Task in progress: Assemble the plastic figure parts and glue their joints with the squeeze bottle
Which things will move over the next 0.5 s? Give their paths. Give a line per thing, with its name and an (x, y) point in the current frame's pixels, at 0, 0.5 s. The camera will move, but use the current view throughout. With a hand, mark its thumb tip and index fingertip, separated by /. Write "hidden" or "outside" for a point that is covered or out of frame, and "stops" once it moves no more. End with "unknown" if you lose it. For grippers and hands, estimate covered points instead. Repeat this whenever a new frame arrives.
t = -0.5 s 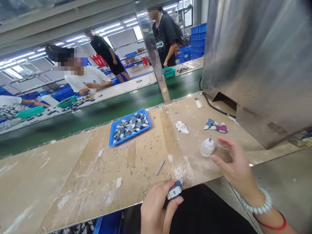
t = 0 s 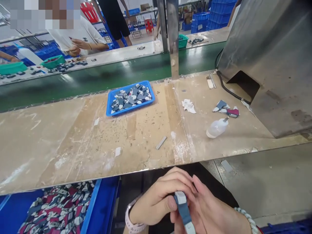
maroon, blue and white plastic figure part: (184, 210) (189, 217)
left hand: (180, 211)/(197, 208) (188, 209)/(196, 212)
right hand: (193, 171)/(172, 215) (178, 196)/(182, 226)

